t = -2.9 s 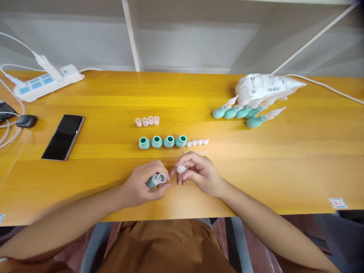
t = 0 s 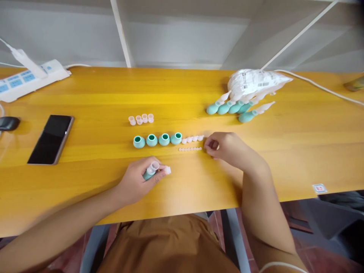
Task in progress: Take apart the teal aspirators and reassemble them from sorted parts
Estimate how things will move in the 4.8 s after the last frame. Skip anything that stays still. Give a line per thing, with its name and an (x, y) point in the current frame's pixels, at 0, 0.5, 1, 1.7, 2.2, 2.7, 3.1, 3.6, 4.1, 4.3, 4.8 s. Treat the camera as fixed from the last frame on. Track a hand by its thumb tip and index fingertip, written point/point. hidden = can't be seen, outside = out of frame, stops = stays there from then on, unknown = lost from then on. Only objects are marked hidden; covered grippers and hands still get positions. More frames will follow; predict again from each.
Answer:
teal aspirator bulb: (148, 174) (148, 174) (149, 173) (150, 178) (151, 172) (154, 173) stops
white pointed nozzle tip: (167, 170) (168, 170) (168, 169) (203, 141) (207, 138) stops
translucent connector cup: (154, 166) (156, 166) (156, 164) (159, 170) (157, 164) (167, 163) (167, 167) stops
left hand: (166, 171)/(163, 173) (166, 171)/(163, 172) (167, 170)/(164, 169) (171, 182)/(166, 176) (158, 172)/(162, 171) (163, 172)/(166, 159) (163, 173)/(160, 172) (161, 172)/(158, 173) (161, 173)/(159, 173) stops
right hand: (214, 150)/(210, 152) (210, 150)/(208, 153) (204, 140)/(201, 142) (201, 147)/(198, 142) (208, 138)/(204, 138) (204, 144)/(199, 139) (174, 172)/(165, 170) (175, 173)/(161, 169) (172, 174)/(165, 172) (171, 172)/(164, 168) (171, 174)/(165, 170)

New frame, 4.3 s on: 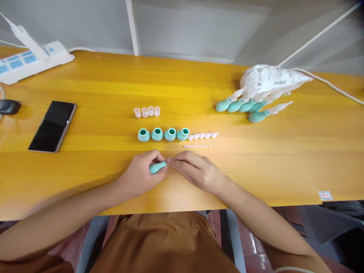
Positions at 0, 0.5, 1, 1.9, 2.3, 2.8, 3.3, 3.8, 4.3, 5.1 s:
teal aspirator bulb: (157, 167) (158, 168) (161, 171) (161, 170) (158, 168) (160, 171) (160, 171) (161, 171) (165, 176) (122, 131)
translucent connector cup: (168, 162) (169, 164) (170, 165) (171, 164) (171, 161) (172, 164) (172, 165) (176, 165) (183, 175) (170, 110)
left hand: (165, 168)/(163, 168) (165, 170)/(164, 169) (164, 171)/(163, 171) (166, 169)/(165, 169) (166, 167)/(165, 167) (165, 170)/(164, 169) (165, 170)/(165, 169) (168, 172)/(168, 166) (176, 185)/(171, 169) (127, 132)/(123, 128)
right hand: (175, 168)/(168, 163) (175, 170)/(169, 165) (178, 167)/(174, 171) (180, 163)/(175, 168) (187, 158)/(185, 163) (220, 148)/(220, 150) (218, 147)/(217, 149) (184, 181)/(178, 162) (182, 182)/(179, 174) (174, 110)/(168, 111)

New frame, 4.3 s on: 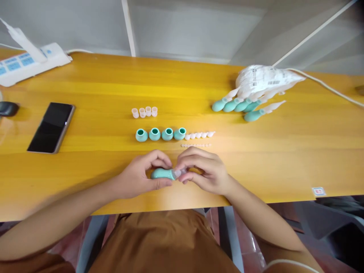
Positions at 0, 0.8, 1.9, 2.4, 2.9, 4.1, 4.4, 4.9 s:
teal aspirator bulb: (162, 174) (122, 131) (127, 135) stops
translucent connector cup: (180, 173) (167, 110) (161, 112) stops
teal aspirator bulb: (218, 105) (218, 105) (220, 104) (173, 177) (158, 170) (158, 173) stops
white pointed nozzle tip: (234, 93) (234, 93) hidden (190, 149) (170, 147) (169, 156) stops
left hand: (173, 183)/(168, 168) (125, 132)/(121, 129) (131, 136)/(128, 118) (163, 180)/(168, 167) (165, 162)/(172, 168) (169, 164)/(169, 176) (171, 168)/(170, 180) (168, 168)/(170, 179)
right hand: (179, 180)/(175, 172) (172, 110)/(166, 111) (223, 94)/(219, 94) (183, 155)/(183, 149) (176, 161)/(165, 155) (173, 163)/(171, 164) (172, 163)/(172, 167) (174, 162)/(172, 162)

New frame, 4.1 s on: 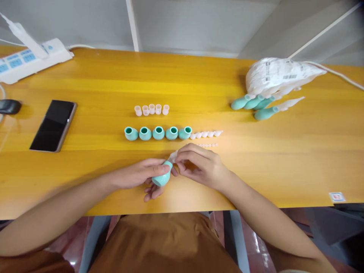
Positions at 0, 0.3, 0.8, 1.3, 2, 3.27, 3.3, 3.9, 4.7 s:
right hand: (178, 164)/(175, 165) (177, 164)/(176, 168) (179, 163)/(177, 163) (179, 165)/(173, 158) (179, 166)/(176, 167) (176, 166)/(181, 169) (176, 166)/(182, 170) (179, 164)/(174, 158) (179, 164)/(175, 163)

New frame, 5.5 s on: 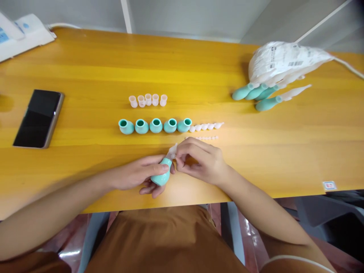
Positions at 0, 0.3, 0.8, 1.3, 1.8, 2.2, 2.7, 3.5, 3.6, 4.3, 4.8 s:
teal aspirator bulb: (161, 173) (160, 172) (162, 174) (158, 173) (158, 172) (159, 172) (159, 173) (159, 175) (160, 173) (149, 170) (147, 163)
white pointed nozzle tip: (173, 149) (172, 148) (173, 149) (174, 151) (175, 151) (175, 150) (175, 150) (176, 157) (179, 162) (169, 167) (165, 162)
left hand: (171, 165)/(171, 174) (169, 163)/(171, 173) (172, 166)/(170, 177) (167, 167)/(166, 176) (167, 167)/(165, 175) (168, 168)/(165, 175) (169, 168)/(165, 175) (172, 176)/(170, 178) (174, 177)/(175, 177) (172, 172)/(170, 162) (170, 169)/(166, 159)
right hand: (176, 159)/(176, 163) (178, 158)/(173, 158) (173, 160)/(175, 162) (217, 145)/(216, 146) (223, 139)/(222, 139) (223, 139)/(219, 137) (220, 140)/(219, 138) (176, 165)/(172, 158) (177, 170)/(172, 161) (172, 175)/(171, 162) (172, 172)/(171, 163)

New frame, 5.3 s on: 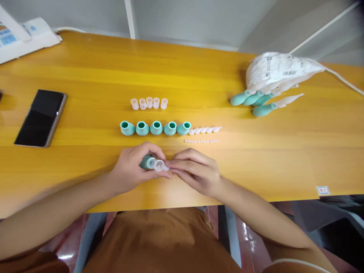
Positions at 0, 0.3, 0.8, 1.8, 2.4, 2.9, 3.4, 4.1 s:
teal aspirator bulb: (147, 162) (148, 162) (154, 168) (156, 168) (156, 168) (156, 173) stops
white pointed nozzle tip: (165, 167) (165, 167) (168, 172) (170, 172) (169, 172) (205, 155) (247, 136) (223, 129)
left hand: (169, 170)/(161, 160) (169, 169)/(161, 160) (170, 173)/(164, 167) (174, 179)/(164, 168) (175, 179)/(165, 167) (177, 188)/(165, 173) (178, 185)/(171, 175) (167, 184)/(163, 167)
right hand: (173, 172)/(164, 164) (173, 173)/(165, 167) (171, 173)/(171, 171) (222, 142)/(221, 142) (236, 136)/(230, 136) (179, 191)/(163, 186) (237, 140)/(237, 135) (230, 131)/(223, 124)

